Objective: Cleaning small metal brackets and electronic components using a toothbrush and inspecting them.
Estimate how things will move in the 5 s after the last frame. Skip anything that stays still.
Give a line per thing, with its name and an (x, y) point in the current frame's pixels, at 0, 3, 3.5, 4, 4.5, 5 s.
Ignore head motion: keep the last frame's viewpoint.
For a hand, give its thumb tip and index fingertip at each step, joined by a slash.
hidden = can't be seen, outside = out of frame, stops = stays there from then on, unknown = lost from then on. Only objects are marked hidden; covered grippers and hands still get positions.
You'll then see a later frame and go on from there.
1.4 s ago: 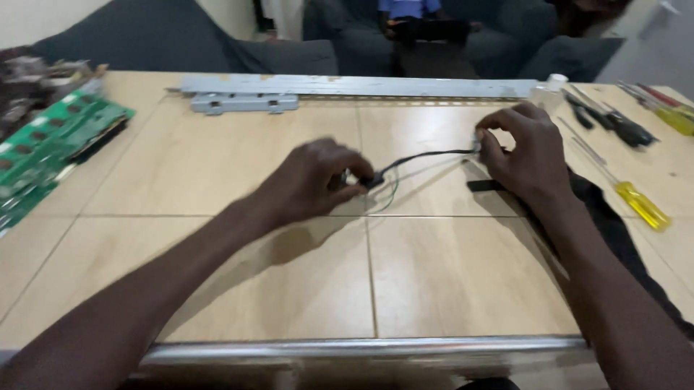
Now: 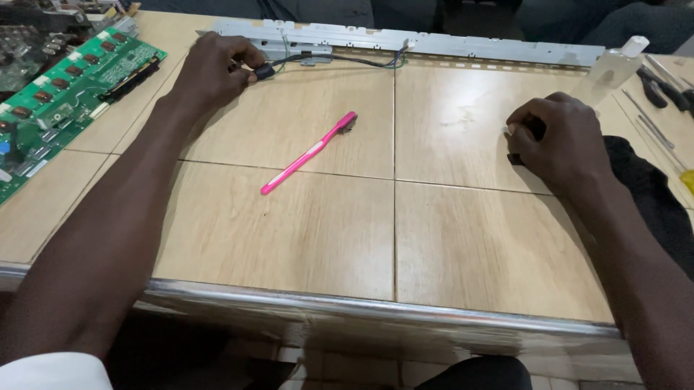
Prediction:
black power cable with ferrite bead: (325, 56) (306, 38) stops
small metal bracket: hidden hidden hidden hidden (390, 112) (420, 139)
left hand: (248, 74)/(258, 64) outside outside outside (394, 132)/(408, 122) (446, 171)/(471, 116)

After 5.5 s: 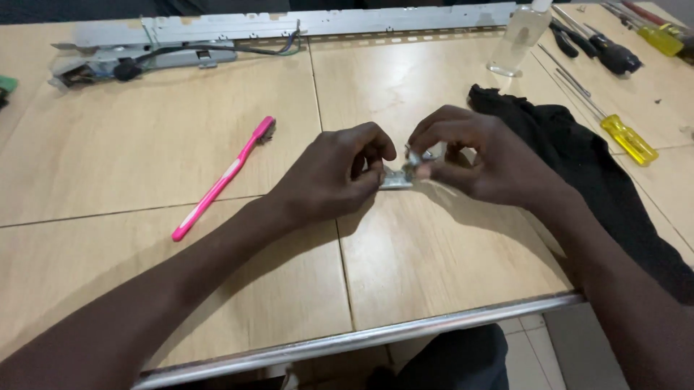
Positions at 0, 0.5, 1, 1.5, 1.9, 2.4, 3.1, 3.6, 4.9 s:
pink toothbrush: (226, 178) (226, 178) (226, 178) (226, 178) (226, 178) (226, 178) (373, 133) (422, 122) (407, 93)
small metal bracket: (395, 180) (389, 178) (408, 165) (398, 161) (386, 163) (384, 167) (387, 163) (389, 160) (354, 95)
small metal bracket: hidden hidden (417, 156) (449, 133) (438, 153) (436, 147) stops
small metal bracket: (424, 160) (425, 178) (425, 178) (425, 178) (425, 178) (415, 186) stops
left hand: (380, 177)/(387, 160) (380, 173)/(378, 168) (412, 178)/(412, 141) (402, 182)/(400, 146) (397, 183)/(380, 150) (336, 123)/(323, 104) (361, 77)/(359, 92) (400, 184)/(390, 155) (347, 103)/(344, 85)
right hand: (416, 174)/(408, 161) (435, 168)/(421, 148) (424, 152)/(419, 140) (460, 115)/(455, 115) (441, 137)/(443, 130) (421, 192)/(416, 182) (368, 125)/(355, 149) (430, 120)/(408, 109) (402, 90)/(404, 88)

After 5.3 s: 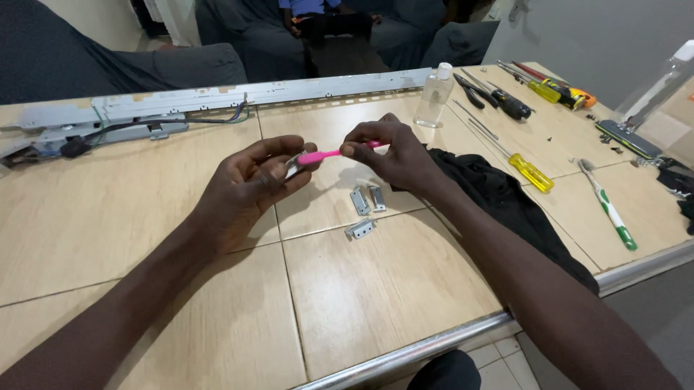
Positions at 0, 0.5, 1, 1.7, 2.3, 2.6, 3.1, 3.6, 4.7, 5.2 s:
pink toothbrush: (347, 151) (349, 147) (324, 148) (338, 146) (317, 151) (319, 148) (340, 123) (347, 133) (347, 150) (374, 129)
small metal bracket: (294, 166) (287, 157) (294, 151) (295, 154) (265, 140) (270, 138) (296, 162) (287, 155) (294, 170) (276, 158)
left hand: (289, 164)/(298, 142) (282, 165)/(290, 136) (292, 159)/(299, 133) (284, 167)/(302, 140) (272, 138)/(276, 142) (279, 139)/(286, 146) (305, 165)/(308, 156) (290, 163)/(303, 149) (313, 180)/(299, 138) (295, 163)/(273, 121)
right hand: (341, 149)/(343, 152) (346, 144)/(346, 143) (319, 145)/(324, 139) (339, 137)/(344, 135) (315, 155)/(328, 157) (317, 151)/(335, 161) (343, 120)/(344, 115) (354, 126)/(346, 120) (352, 145)/(351, 144) (377, 121)/(378, 129)

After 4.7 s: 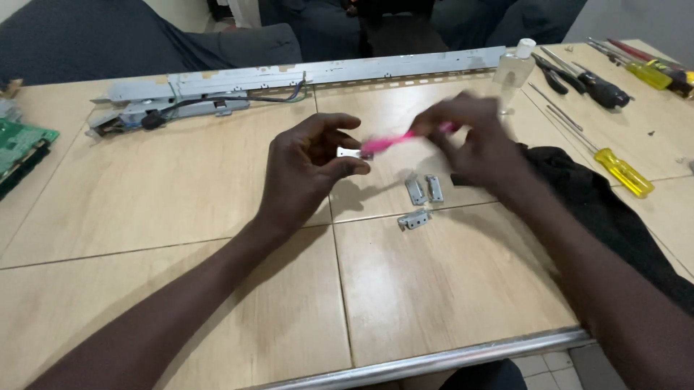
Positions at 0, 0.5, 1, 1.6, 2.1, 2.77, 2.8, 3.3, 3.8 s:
pink toothbrush: (412, 134) (443, 113) (402, 140) (409, 153) (408, 156) (418, 138) (420, 135) (395, 149) (384, 145)
small metal bracket: (352, 153) (335, 140) (348, 159) (337, 152) (336, 154) (332, 155) (331, 152) (345, 151) (366, 149)
left hand: (371, 164)/(360, 120) (353, 145)/(335, 100) (361, 158)/(348, 113) (336, 157)/(330, 121) (333, 159)/(331, 125) (351, 159)/(350, 152) (350, 161)/(349, 153) (342, 152)/(349, 136) (359, 155)/(365, 132)
right hand: (414, 130)/(413, 128) (444, 105)/(444, 113) (410, 136)/(404, 129) (416, 150)/(413, 152) (405, 152)/(411, 159) (420, 133)/(419, 137) (423, 130)/(422, 134) (398, 148)/(395, 153) (383, 140)/(382, 148)

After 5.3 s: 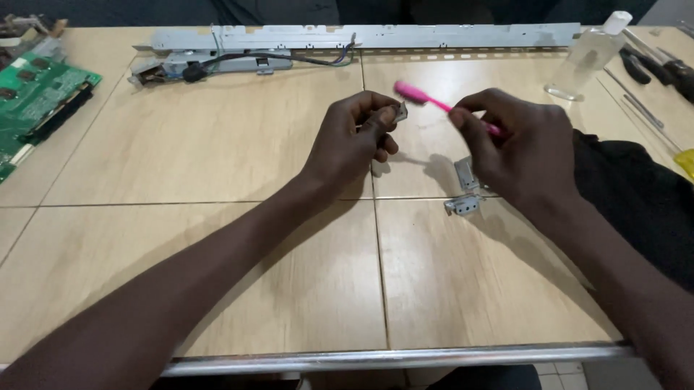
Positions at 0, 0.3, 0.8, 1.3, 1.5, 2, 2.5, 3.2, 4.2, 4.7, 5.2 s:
pink toothbrush: (450, 110) (449, 119) (470, 99) (469, 107) (443, 126) (487, 91) (449, 105) (467, 87) (449, 117) (466, 95) (477, 105)
small metal bracket: (397, 114) (394, 116) (395, 120) (395, 118) (397, 122) (402, 133) (396, 118) (436, 131) (428, 123) (431, 132) (400, 125)
left hand: (393, 110)/(402, 115) (396, 114)/(412, 113) (393, 112)/(403, 127) (394, 113)/(407, 125) (401, 124)/(417, 126) (399, 124)/(409, 142) (397, 122)/(403, 129) (443, 136)/(439, 141) (434, 127)/(433, 131) (439, 142)/(436, 133) (403, 112)/(392, 108)
right hand: (451, 114)/(457, 110) (454, 124)/(456, 121) (474, 100)/(478, 106) (478, 109)/(476, 109) (447, 132)/(450, 120) (498, 92)/(496, 95) (466, 121)/(449, 95) (480, 116)/(466, 90) (472, 141)/(449, 110) (483, 127)/(469, 87) (489, 115)/(477, 99)

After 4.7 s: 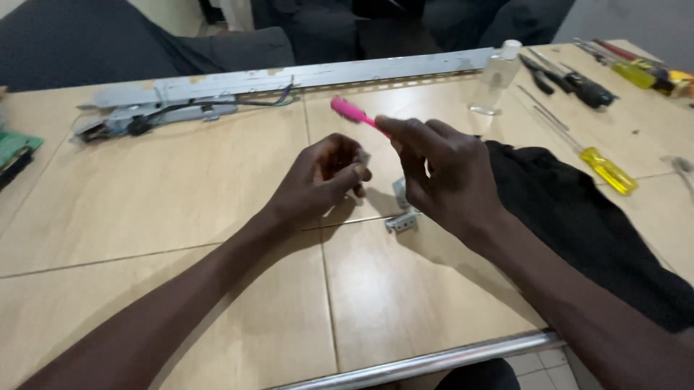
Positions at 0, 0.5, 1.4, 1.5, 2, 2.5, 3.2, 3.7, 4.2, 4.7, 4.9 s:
pink toothbrush: (380, 127) (395, 133) (388, 173) (388, 173) (396, 181) (396, 181) (400, 170) (381, 169) (386, 186) (391, 184) (391, 178)
small metal bracket: (360, 160) (334, 157) (336, 167) (332, 166) (332, 166) (331, 166) (334, 152) (352, 150) (335, 146) (357, 158) (359, 152)
left hand: (367, 169)/(366, 161) (332, 146)/(325, 142) (344, 165)/(329, 160) (344, 168)/(331, 161) (338, 170)/(328, 162) (342, 165)/(331, 162) (331, 147)/(330, 147) (346, 156)/(362, 149) (329, 146)/(346, 136) (357, 162)/(374, 159) (350, 154)/(366, 147)
right hand: (403, 152)/(381, 120) (408, 140)/(395, 127) (399, 169)/(389, 169) (402, 169)/(389, 169) (473, 144)/(461, 139) (481, 176)/(469, 173) (429, 168)/(412, 160) (408, 198)/(385, 168) (416, 205)/(389, 176) (421, 210)/(391, 172) (421, 207)/(395, 171)

